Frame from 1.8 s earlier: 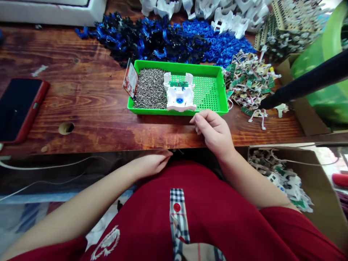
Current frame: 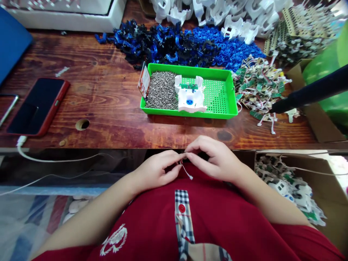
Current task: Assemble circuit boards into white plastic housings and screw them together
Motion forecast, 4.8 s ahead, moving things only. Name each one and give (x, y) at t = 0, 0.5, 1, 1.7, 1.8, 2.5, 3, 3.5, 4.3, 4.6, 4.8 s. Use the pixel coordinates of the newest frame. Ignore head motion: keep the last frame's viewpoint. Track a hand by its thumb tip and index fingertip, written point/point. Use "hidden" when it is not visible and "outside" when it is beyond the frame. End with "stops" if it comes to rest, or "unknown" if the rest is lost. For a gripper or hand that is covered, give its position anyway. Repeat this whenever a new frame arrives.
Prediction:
small green circuit board with wire: (183, 159) (191, 144) (202, 125) (201, 124) (201, 124) (216, 121) (213, 124) (216, 113) (196, 127) (204, 119) (193, 130)
small black plastic bracket: hidden hidden hidden hidden hidden hidden (134, 70) (189, 120) (190, 138) stops
left hand: (179, 169)/(188, 161) (194, 159)/(214, 136) (190, 135)/(197, 117) (183, 131)/(196, 119) (183, 131)/(196, 118) (136, 63)/(143, 57) (134, 76)/(134, 74) (175, 137)/(188, 134) (190, 140)/(186, 131) (189, 139)/(188, 131) (191, 142)/(191, 136)
right hand: (191, 158)/(188, 155) (198, 156)/(198, 143) (210, 133)/(213, 117) (208, 130)/(210, 117) (208, 132)/(210, 119) (219, 130)/(223, 120) (218, 134)/(220, 126) (220, 125)/(227, 112) (205, 140)/(203, 124) (208, 134)/(208, 118) (203, 142)/(198, 127)

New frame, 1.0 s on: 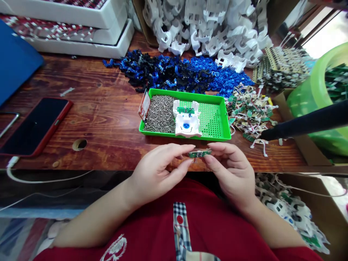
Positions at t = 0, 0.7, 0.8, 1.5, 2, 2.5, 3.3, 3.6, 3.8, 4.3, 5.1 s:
small green circuit board with wire: (200, 154) (199, 151) (198, 152) (212, 146) (210, 148) (212, 140) (194, 154) (201, 146) (191, 156) (192, 163) (185, 161)
small black plastic bracket: hidden hidden hidden hidden (138, 94) (187, 149) (187, 163) (187, 163) (185, 164) (187, 166) (183, 166)
left hand: (187, 163)/(194, 147) (181, 157)/(194, 148) (181, 158)/(193, 148) (141, 97)/(147, 90) (137, 99)/(138, 97) (173, 166)/(186, 162) (188, 166)/(184, 155) (186, 166)/(186, 155) (189, 168)/(189, 161) (190, 171)/(191, 166) (185, 165)/(184, 164)
right hand: (207, 161)/(210, 147) (205, 157)/(207, 145) (205, 158)/(206, 148) (216, 155)/(219, 145) (215, 158)/(217, 151) (216, 152)/(222, 142) (202, 166)/(200, 153) (205, 160)/(205, 147) (200, 168)/(195, 156) (201, 173)/(196, 163) (195, 172)/(189, 164)

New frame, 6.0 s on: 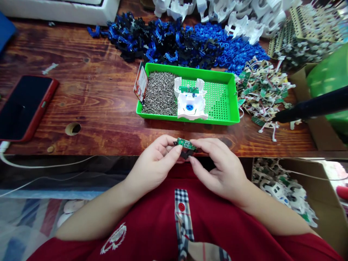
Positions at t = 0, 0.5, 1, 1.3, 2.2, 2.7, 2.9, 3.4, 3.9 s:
white plastic housing with green circuit board: (190, 99) (190, 99) (190, 99) (190, 99) (188, 113) (184, 120) (183, 124) (185, 129) (188, 126)
small green circuit board with wire: (186, 144) (190, 141) (191, 68) (189, 88) (190, 123) (182, 131) (180, 137) (183, 139) (186, 137)
small black plastic bracket: (185, 151) (191, 148) (193, 74) (191, 93) (190, 129) (183, 138) (180, 142) (184, 145) (187, 143)
left hand: (186, 147)/(183, 146) (186, 146)/(186, 145) (180, 136)/(176, 122) (187, 128)/(180, 110) (188, 143)/(179, 122) (192, 151)/(185, 123) (185, 142)/(185, 126) (187, 146)/(191, 127) (186, 142)/(190, 126)
right hand: (195, 161)/(191, 144) (195, 160)/(197, 139) (198, 85)/(199, 63) (196, 103)/(196, 85) (201, 139)/(197, 118) (195, 148)/(190, 133) (192, 151)/(186, 136) (197, 154)/(190, 138) (208, 146)/(211, 127)

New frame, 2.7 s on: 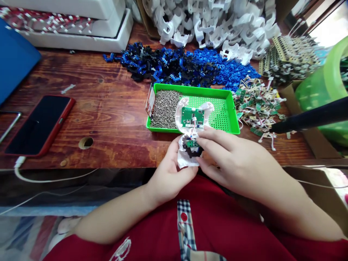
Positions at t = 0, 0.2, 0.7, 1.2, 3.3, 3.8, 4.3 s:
white plastic housing with green circuit board: (191, 133) (190, 136) (192, 141) (195, 138) (195, 167) (196, 164) (195, 164)
small green circuit board with wire: (191, 144) (188, 149) (191, 151) (194, 149) (195, 172) (196, 169) (196, 169)
small black plastic bracket: (192, 150) (189, 153) (192, 156) (195, 154) (196, 177) (196, 173) (197, 173)
black electric screwdriver: (314, 117) (314, 117) (314, 117) (314, 117) hidden (291, 60) (285, 63)
left hand: (201, 162)/(193, 135) (194, 154)/(192, 138) (195, 157)/(198, 139) (194, 153)/(197, 138) (209, 182)/(211, 177) (207, 176)/(206, 162) (208, 175)/(206, 159)
right hand: (203, 159)/(198, 145) (201, 162)/(194, 148) (205, 165)/(198, 149) (215, 157)/(217, 139) unknown

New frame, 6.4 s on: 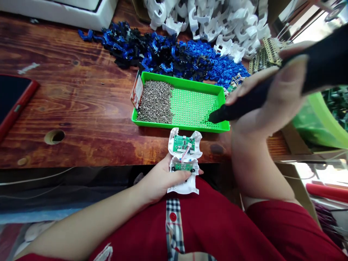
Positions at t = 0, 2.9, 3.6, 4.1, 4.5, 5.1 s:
black electric screwdriver: (288, 83) (272, 92) (265, 70) (266, 113) (268, 159) (270, 177)
left hand: (196, 174)/(196, 161) (194, 179)/(196, 156) (195, 178)/(196, 156) (194, 178)/(195, 154) (193, 177)/(195, 155) (192, 177)/(192, 153)
right hand: (298, 62)/(291, 56) (309, 60)/(292, 65) (240, 70)/(241, 69) unknown

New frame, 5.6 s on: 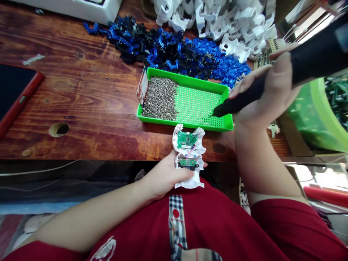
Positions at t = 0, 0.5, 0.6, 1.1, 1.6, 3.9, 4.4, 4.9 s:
black electric screwdriver: (278, 105) (276, 68) (278, 70) hidden (244, 95) hidden (248, 165) (280, 96)

